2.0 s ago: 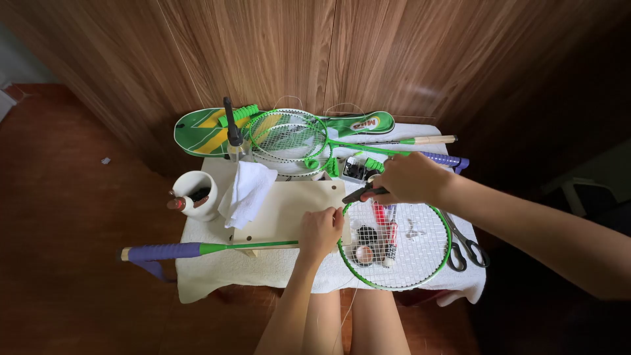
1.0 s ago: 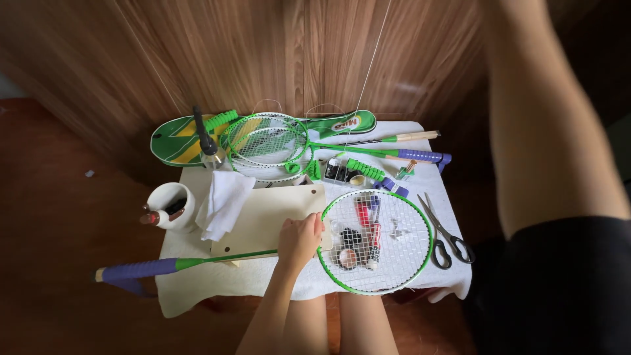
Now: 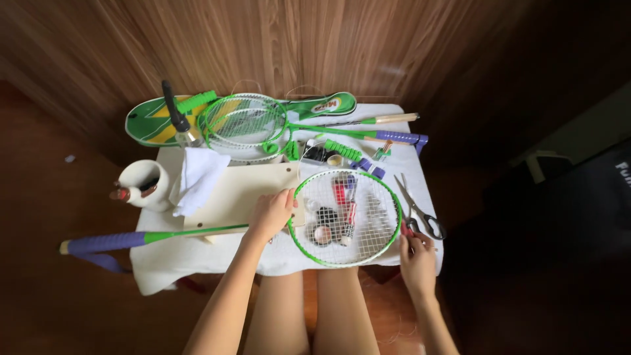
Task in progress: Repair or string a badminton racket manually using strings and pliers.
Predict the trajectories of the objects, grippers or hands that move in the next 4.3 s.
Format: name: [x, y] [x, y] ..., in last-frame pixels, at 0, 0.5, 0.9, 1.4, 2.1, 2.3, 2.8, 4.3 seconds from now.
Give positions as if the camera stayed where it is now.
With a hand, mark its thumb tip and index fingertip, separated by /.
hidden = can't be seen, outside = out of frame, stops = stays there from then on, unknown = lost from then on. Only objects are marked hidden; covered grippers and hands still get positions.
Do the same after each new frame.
red and black pliers: [402, 233] [385, 227] stops
left hand: [293, 193]/[292, 203] [295, 194]/[296, 205] [294, 195]/[292, 201] [295, 195]/[292, 194] [296, 195]/[291, 194] [297, 194]/[291, 195] [293, 190]/[297, 193] [297, 191]/[297, 181]
right hand: [403, 237]/[408, 239] [406, 228]/[406, 222] [394, 216]/[398, 204] [300, 168]/[305, 162] [284, 156]/[280, 157] [291, 134]/[293, 144] [328, 180]/[316, 175] [347, 169]/[347, 158]

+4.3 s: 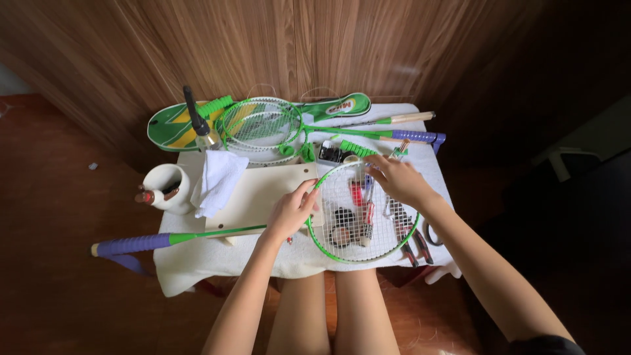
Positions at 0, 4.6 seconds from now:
left hand: [317, 193]/[316, 183] [248, 325]/[243, 317]
right hand: [368, 170]/[367, 159] [439, 249]/[458, 244]

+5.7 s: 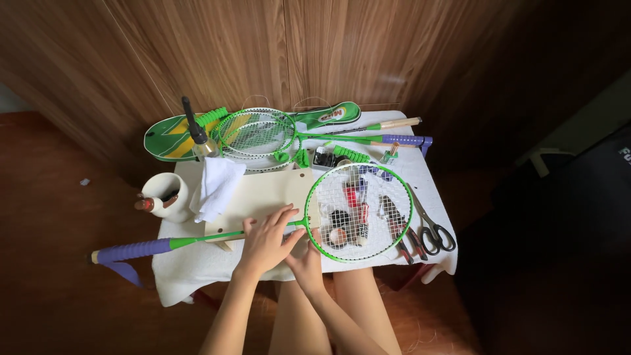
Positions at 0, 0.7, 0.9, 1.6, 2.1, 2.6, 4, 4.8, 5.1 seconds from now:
left hand: [302, 233]/[294, 210] [295, 231]/[294, 210] [295, 231]/[294, 209] [290, 238]/[296, 215] [289, 238]/[298, 216] [288, 239]/[298, 216] [288, 240]/[299, 213] [274, 240]/[297, 211] [270, 239]/[292, 207]
right hand: [282, 250]/[303, 224] [284, 243]/[305, 218] [286, 244]/[306, 223] [288, 246]/[305, 224] [288, 246]/[305, 227] [289, 247]/[304, 227] [291, 244]/[297, 227] [303, 238]/[298, 225] [311, 244]/[309, 227]

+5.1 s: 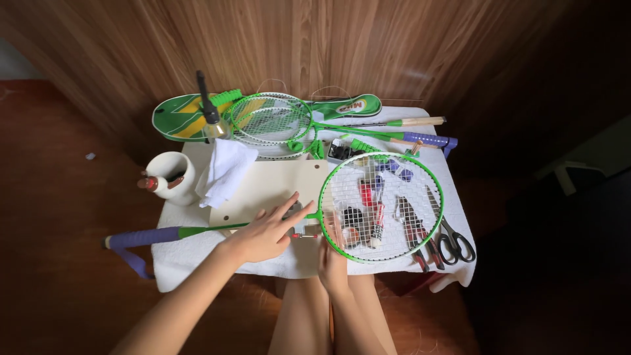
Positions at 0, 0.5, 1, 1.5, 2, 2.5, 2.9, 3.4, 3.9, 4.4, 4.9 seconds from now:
left hand: [282, 237]/[308, 203] [260, 231]/[276, 217] stops
right hand: [324, 245]/[323, 226] [305, 259]/[312, 237] [292, 233]/[312, 223] [298, 234]/[320, 220] [277, 258]/[288, 240] [296, 258]/[304, 235] [291, 259]/[299, 240] [292, 254]/[292, 238] [301, 256]/[299, 237] [290, 255]/[298, 238] [297, 251]/[301, 236]

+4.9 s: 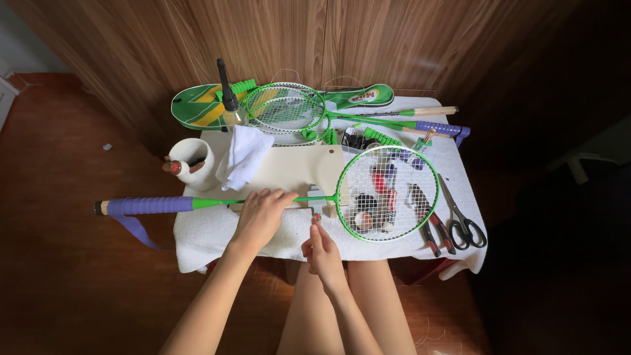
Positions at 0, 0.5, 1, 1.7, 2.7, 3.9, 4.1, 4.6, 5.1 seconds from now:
green and white badminton racket with loose purple grip: [337, 198] [337, 198] [335, 201] [352, 155] [356, 141] [372, 181] [368, 181] [369, 186] [367, 187]
left hand: [277, 207]/[294, 195] [275, 207]/[294, 195] [276, 208]/[294, 194] [290, 198]/[303, 175] [361, 198]/[362, 182] [354, 207]/[346, 192] [339, 166]/[338, 156] [339, 166]/[342, 165] [335, 165]/[337, 164]
right hand: [311, 229]/[314, 217] [312, 231]/[329, 212] [310, 222]/[323, 209] [325, 244]/[319, 237] [398, 214]/[389, 205] [370, 195]/[364, 188] [366, 197]/[358, 191] [367, 202]/[361, 195] [365, 203]/[360, 197]

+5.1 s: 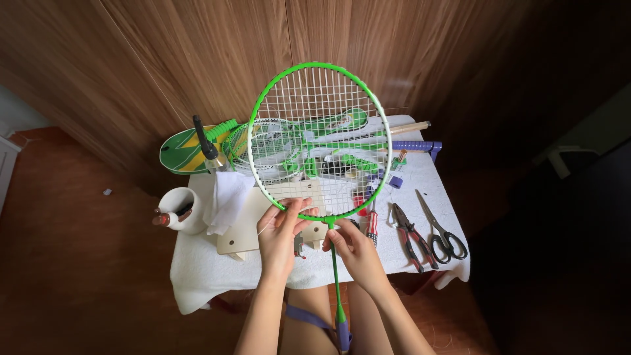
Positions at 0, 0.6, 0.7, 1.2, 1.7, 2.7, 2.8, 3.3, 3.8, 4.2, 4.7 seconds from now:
green and white badminton racket with loose purple grip: [330, 219] [341, 221] [341, 221] [338, 233] [340, 245] [332, 254] [333, 256] [335, 258] [339, 256] stops
left hand: [295, 203]/[299, 201] [299, 209]/[306, 195] [299, 209]/[306, 197] [299, 223]/[307, 218] [251, 208]/[252, 186] [272, 157]/[304, 162] [274, 157]/[306, 162] [269, 155]/[311, 160] [268, 156]/[311, 151] [271, 152]/[310, 161] [270, 151]/[308, 161]
right hand: [331, 234]/[328, 228] [339, 226]/[329, 214] [339, 226]/[328, 214] [337, 237]/[326, 234] [341, 248]/[328, 244] [413, 160]/[398, 145] [391, 156]/[373, 138] [381, 158]/[354, 165] [389, 153]/[361, 157] [386, 151]/[356, 159] [381, 145]/[367, 152]

